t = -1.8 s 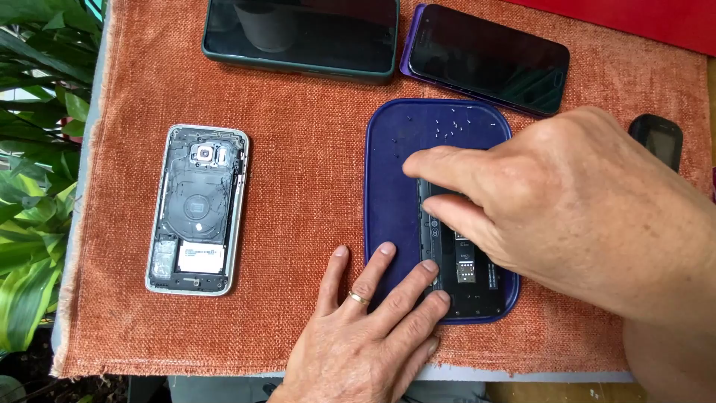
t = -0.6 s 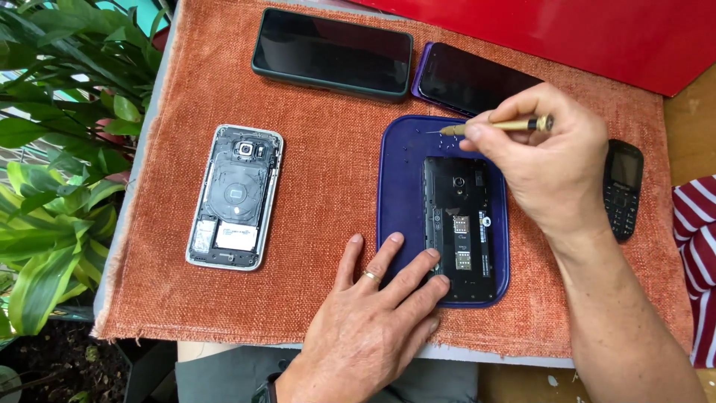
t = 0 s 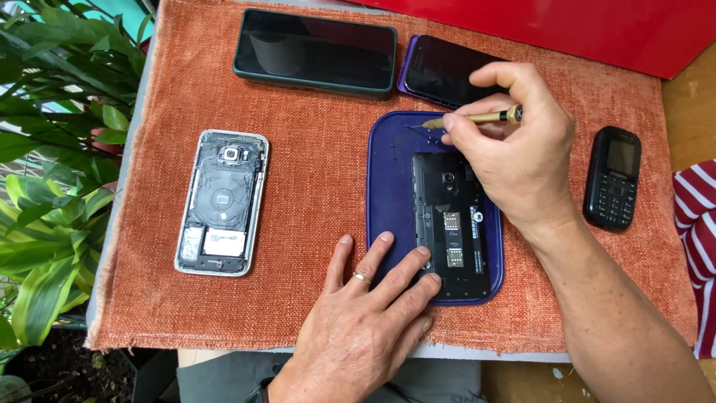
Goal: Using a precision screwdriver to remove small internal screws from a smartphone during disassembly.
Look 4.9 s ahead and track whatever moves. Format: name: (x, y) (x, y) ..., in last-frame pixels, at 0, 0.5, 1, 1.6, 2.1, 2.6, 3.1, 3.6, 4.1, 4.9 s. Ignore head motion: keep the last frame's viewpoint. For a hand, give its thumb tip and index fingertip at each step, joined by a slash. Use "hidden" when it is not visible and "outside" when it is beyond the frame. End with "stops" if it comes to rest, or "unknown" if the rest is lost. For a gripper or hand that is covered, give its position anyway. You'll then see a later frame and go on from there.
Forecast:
gold precision screwdriver: (470, 120) (540, 116) (599, 185) (574, 200) (554, 200) (542, 192) stops
right hand: (451, 115)/(471, 82) (511, 101)/(556, 60) (618, 167)/(623, 132) (591, 186)/(598, 157) (565, 187)/(567, 162) (543, 180)/(549, 156) (537, 176)/(542, 156) (536, 175)/(541, 155) (537, 177)/(542, 154) (539, 181)/(547, 155)

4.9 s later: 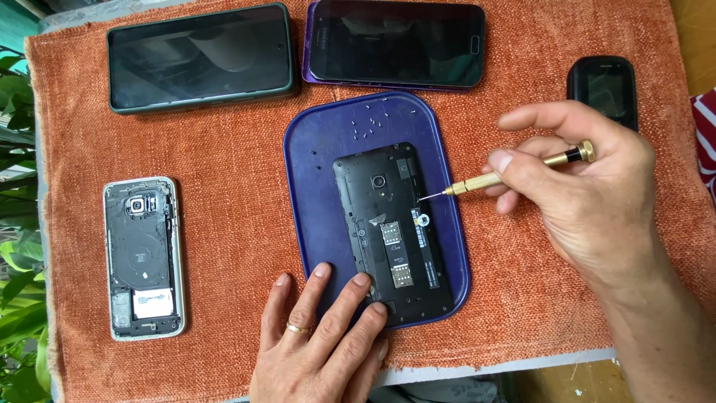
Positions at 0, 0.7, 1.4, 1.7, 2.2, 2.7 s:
gold precision screwdriver: (498, 177) (549, 179) (491, 178) (487, 178) (469, 188) hidden
right hand: (490, 160)/(495, 125) (513, 154)/(538, 105) (451, 136)/(429, 112) (449, 139)/(421, 117) (431, 166)/(402, 131) (412, 201)/(384, 178)

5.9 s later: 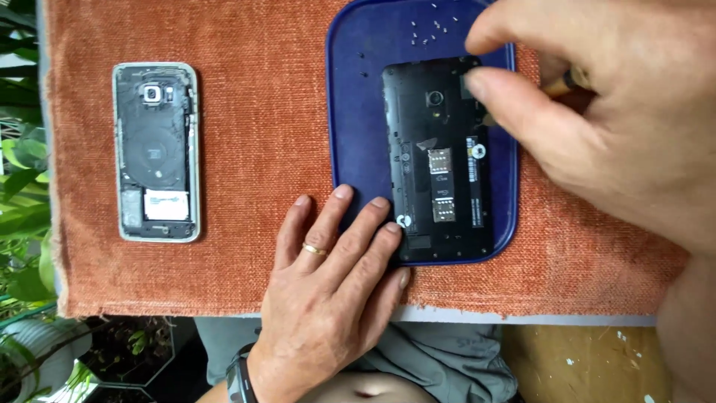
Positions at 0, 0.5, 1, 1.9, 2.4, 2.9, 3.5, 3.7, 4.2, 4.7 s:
gold precision screwdriver: hidden (531, 119) (557, 101) (559, 97) (511, 118) (543, 109) (562, 122) (562, 119) (561, 112) (545, 119)
left hand: (408, 270)/(395, 232) (424, 296)/(424, 249) (432, 302)/(425, 251) (428, 299)/(419, 253) unknown

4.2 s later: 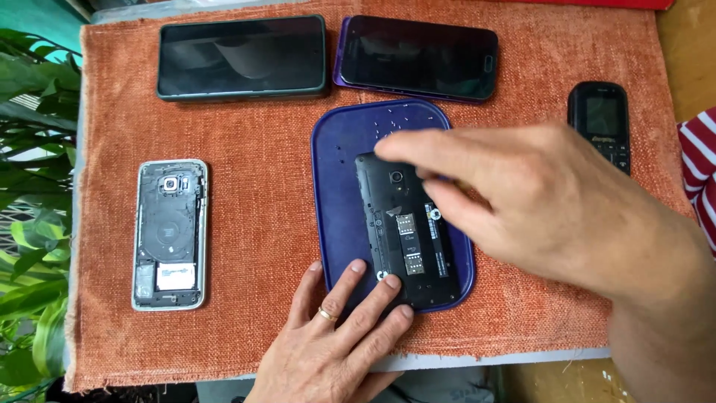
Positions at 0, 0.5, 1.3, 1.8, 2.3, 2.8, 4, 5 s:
gold precision screwdriver: (461, 182) (457, 185) (466, 177) (459, 183) (473, 165) (463, 180) (455, 183) (460, 179)
left hand: (401, 362)/(407, 310) (380, 360)/(404, 298) (390, 351)/(407, 293) (385, 353)/(406, 297) (393, 344)/(403, 297) (396, 344)/(405, 293) (387, 358)/(403, 294) (382, 356)/(403, 297)
right hand: (427, 179)/(379, 146) (441, 182)/(379, 141) (441, 171)/(396, 139) (443, 187)/(383, 147) (425, 164)/(407, 123) (443, 183)/(392, 140) (418, 160)/(436, 164) (435, 173)/(402, 149)

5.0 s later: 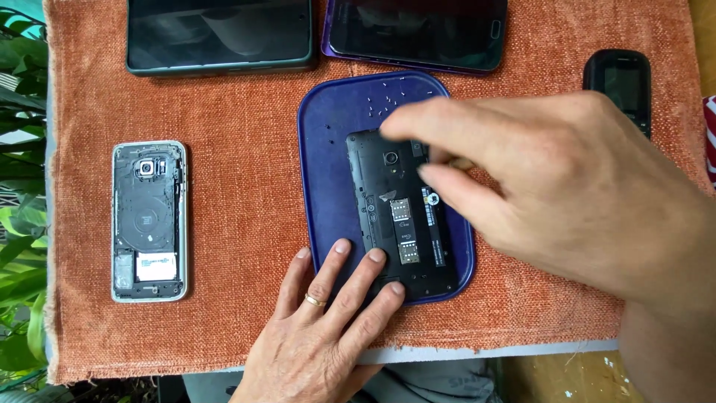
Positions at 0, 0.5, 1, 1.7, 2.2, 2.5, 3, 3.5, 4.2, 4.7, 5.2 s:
gold precision screwdriver: (461, 163) (449, 173) (471, 163) (470, 166) (463, 174) (465, 164) (458, 169) (444, 180) (444, 179) (470, 154) (453, 160)
right hand: (433, 156)/(395, 130) (437, 182)/(383, 139) (422, 169)/(416, 104) (446, 170)/(412, 97) (434, 166)/(377, 127) (440, 151)/(391, 118) (436, 174)/(391, 131) (438, 179)/(364, 140) (454, 179)/(378, 139) (424, 149)/(415, 106) (429, 174)/(380, 85)

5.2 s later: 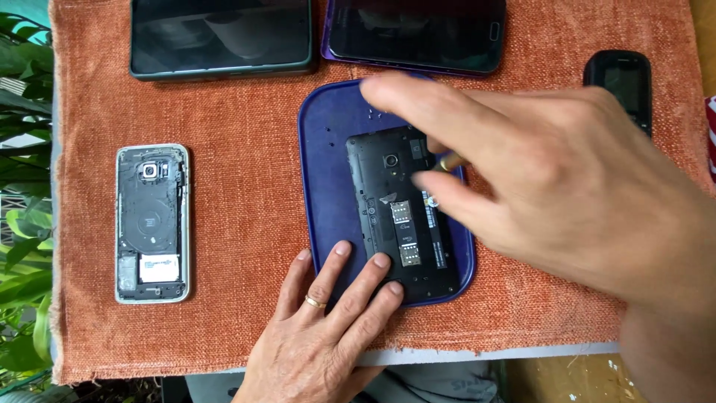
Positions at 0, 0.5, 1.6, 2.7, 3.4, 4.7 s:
right hand: (426, 176)/(375, 88) (455, 146)/(413, 126) (425, 156)/(398, 112) (444, 177)/(382, 127) (422, 165)/(383, 135) (413, 162)/(393, 116)

